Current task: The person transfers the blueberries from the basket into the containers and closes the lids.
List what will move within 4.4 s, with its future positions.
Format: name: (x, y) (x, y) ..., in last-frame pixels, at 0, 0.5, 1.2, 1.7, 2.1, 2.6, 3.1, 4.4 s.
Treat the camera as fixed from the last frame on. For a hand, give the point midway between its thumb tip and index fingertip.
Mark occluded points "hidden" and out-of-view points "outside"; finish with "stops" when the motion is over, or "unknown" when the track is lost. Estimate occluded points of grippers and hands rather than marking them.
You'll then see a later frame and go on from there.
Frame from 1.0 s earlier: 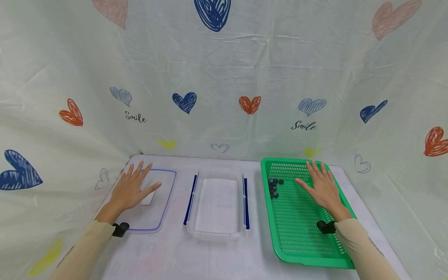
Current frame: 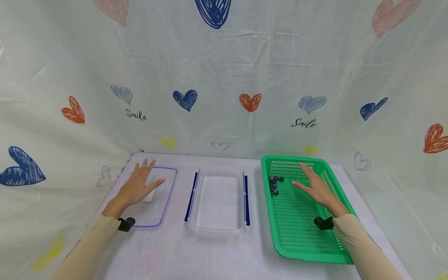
blueberry: (277, 192) (277, 192) (277, 192) (277, 192) (277, 192) (277, 192) (276, 191) (281, 180)
left hand: (154, 171) (162, 170) (174, 171) (182, 175) (188, 177) (191, 179) (192, 180) (194, 182)
right hand: (297, 173) (294, 175) (286, 182) (281, 187) (278, 189) (277, 191) (276, 193) (282, 184)

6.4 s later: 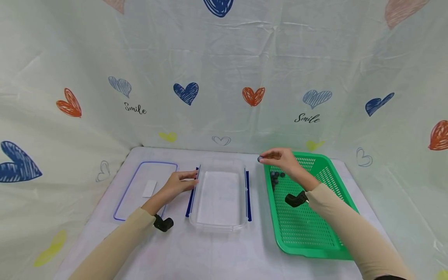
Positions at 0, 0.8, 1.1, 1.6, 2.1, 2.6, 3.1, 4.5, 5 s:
blueberry: (259, 159) (237, 165) (234, 168) (230, 170) (222, 181) stops
right hand: (259, 160) (236, 166) (232, 168) (228, 171) (231, 168) (240, 160) (255, 156) (274, 179) (275, 185)

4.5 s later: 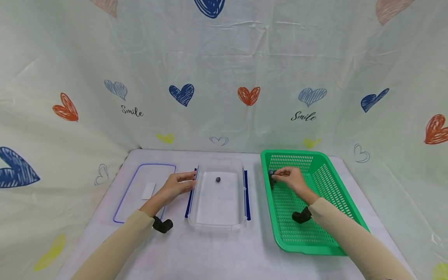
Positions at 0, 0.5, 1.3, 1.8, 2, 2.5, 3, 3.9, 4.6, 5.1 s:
blueberry: (272, 187) (272, 187) (272, 187) (274, 182) (277, 177) (283, 164) (286, 153) (268, 146) (256, 146) (247, 148)
right hand: (272, 177) (273, 184) (271, 189) (274, 185) (277, 179) (283, 165) (286, 154) (270, 146) (256, 146) (247, 149)

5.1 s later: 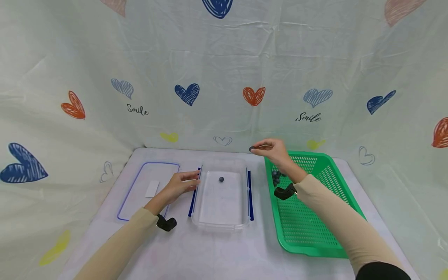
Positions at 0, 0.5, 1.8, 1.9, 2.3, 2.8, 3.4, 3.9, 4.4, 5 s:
blueberry: (251, 149) (242, 154) (240, 211) stops
right hand: (251, 149) (241, 155) (235, 166) (236, 165) (245, 160) (261, 157) (273, 162) (279, 167) (280, 173) (279, 179)

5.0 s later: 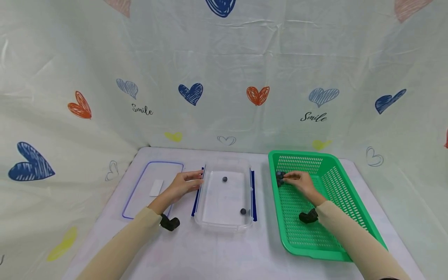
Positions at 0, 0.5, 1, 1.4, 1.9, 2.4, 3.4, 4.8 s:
blueberry: (282, 181) (282, 181) (282, 181) (282, 181) (286, 174) (287, 166) (257, 159) (206, 194)
right hand: (283, 180) (281, 182) (281, 182) (282, 182) (286, 174) (288, 165) (259, 159) (248, 163)

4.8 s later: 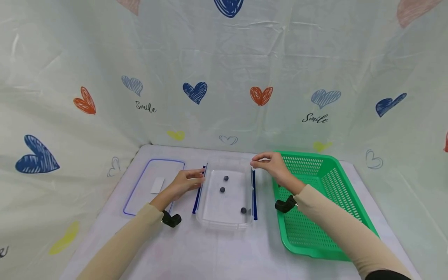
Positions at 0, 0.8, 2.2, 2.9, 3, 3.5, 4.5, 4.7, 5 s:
blueberry: (280, 185) (280, 185) (280, 185) (280, 185) (280, 186) (281, 183) (288, 171) (288, 169) (287, 165)
right hand: (250, 163) (279, 160) (279, 188) (278, 188) (278, 188) (281, 186) (289, 173) (290, 170) (288, 167)

